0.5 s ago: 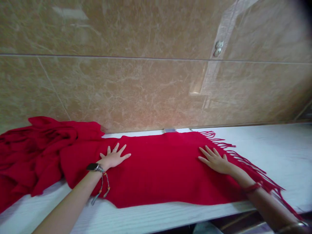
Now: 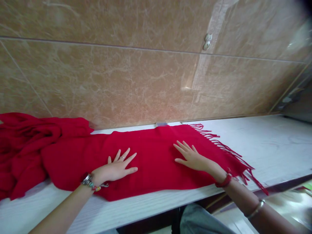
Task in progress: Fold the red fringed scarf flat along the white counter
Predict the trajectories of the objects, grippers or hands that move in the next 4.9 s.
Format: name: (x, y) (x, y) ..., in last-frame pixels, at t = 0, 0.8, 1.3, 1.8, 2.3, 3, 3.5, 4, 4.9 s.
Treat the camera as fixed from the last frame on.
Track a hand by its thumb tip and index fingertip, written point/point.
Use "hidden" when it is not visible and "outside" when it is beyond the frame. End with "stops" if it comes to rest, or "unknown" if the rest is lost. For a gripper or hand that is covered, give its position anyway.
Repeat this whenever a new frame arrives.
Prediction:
red fringed scarf: (149, 161) (140, 161) (139, 162) (151, 161) (153, 161) (152, 159) (146, 160) (149, 159) (128, 161)
left hand: (136, 165)/(134, 151) (124, 181)/(126, 159) (126, 205)/(134, 165) (137, 167)/(135, 152) (141, 143)/(137, 135) unknown
right hand: (176, 157)/(174, 145) (165, 173)/(158, 160) (152, 185)/(145, 166) (185, 157)/(183, 145) (180, 132)/(177, 127) (183, 128)/(184, 123) (162, 165)/(158, 152) (170, 167)/(166, 152) (129, 192)/(127, 194)

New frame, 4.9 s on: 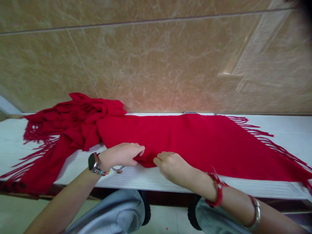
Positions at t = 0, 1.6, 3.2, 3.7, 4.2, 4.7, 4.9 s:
red fringed scarf: (158, 140) (150, 130) (150, 147) (148, 141) (152, 146) stops
left hand: (137, 160)/(139, 159) (113, 145)/(118, 138) (57, 132)/(64, 126) (20, 107)/(28, 99) (109, 122)/(112, 121) (92, 112)/(89, 108) (92, 111)/(90, 108)
right hand: (160, 165)/(157, 166) (178, 135)/(174, 134) (176, 156)/(165, 153) (172, 159)/(165, 146) (174, 154)/(170, 141) stops

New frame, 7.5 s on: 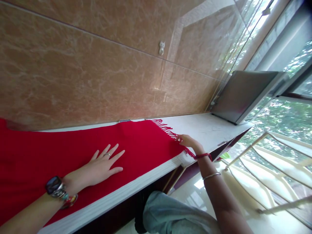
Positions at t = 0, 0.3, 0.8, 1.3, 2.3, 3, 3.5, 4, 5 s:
red fringed scarf: (115, 153) (116, 150) (115, 151) (115, 150) (115, 151) (115, 151) (114, 151) (109, 154) (98, 161)
left hand: (120, 168)/(123, 152) (117, 178)/(127, 156) (115, 178)/(124, 154) (115, 178)/(124, 154) (115, 178)/(124, 154) (114, 178)/(124, 154) (113, 182)/(124, 165) (93, 193)/(119, 173) (55, 204)/(90, 176)
right hand: (182, 143)/(176, 141) (184, 140)/(181, 140) (187, 140)/(183, 139) (184, 140)/(179, 139) (185, 143)/(181, 144) (186, 139)/(183, 141) (156, 162)/(149, 155) (148, 173)/(134, 165) (141, 154)/(139, 142)

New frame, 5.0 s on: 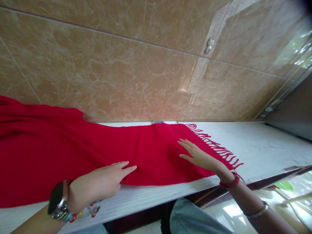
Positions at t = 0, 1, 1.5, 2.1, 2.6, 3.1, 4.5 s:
red fringed scarf: (141, 155) (139, 151) (139, 150) (133, 160) (136, 156) (141, 158) (144, 153)
left hand: (116, 183)/(137, 167) (129, 180)/(149, 165) (118, 175)/(140, 162) (96, 183)/(122, 167) (123, 165)/(120, 151) (120, 147)/(114, 139) (139, 136)/(130, 129)
right hand: (180, 156)/(176, 144) (206, 153)/(197, 149) (158, 179)/(150, 164) (170, 170)/(160, 156) (190, 155)/(182, 152) unknown

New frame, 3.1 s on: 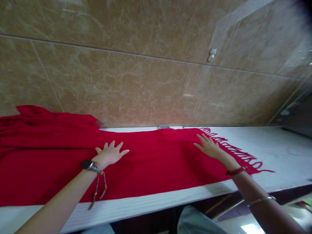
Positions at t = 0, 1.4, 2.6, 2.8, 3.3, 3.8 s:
red fringed scarf: (149, 161) (151, 157) (151, 159) (153, 158) (153, 158) (152, 151)
left hand: (129, 150)/(123, 143) (146, 140)/(138, 133) (140, 156)/(139, 144) (129, 181)/(140, 164) (119, 184)/(135, 169) (128, 169)/(139, 163)

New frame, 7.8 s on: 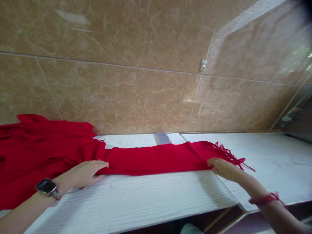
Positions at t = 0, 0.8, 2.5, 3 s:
left hand: (102, 172)/(108, 168) (140, 175)/(139, 158) (135, 160)/(137, 163) (132, 160)/(136, 165)
right hand: (214, 165)/(209, 168) (167, 171)/(164, 159) (225, 159)/(222, 160) (216, 159)/(216, 162)

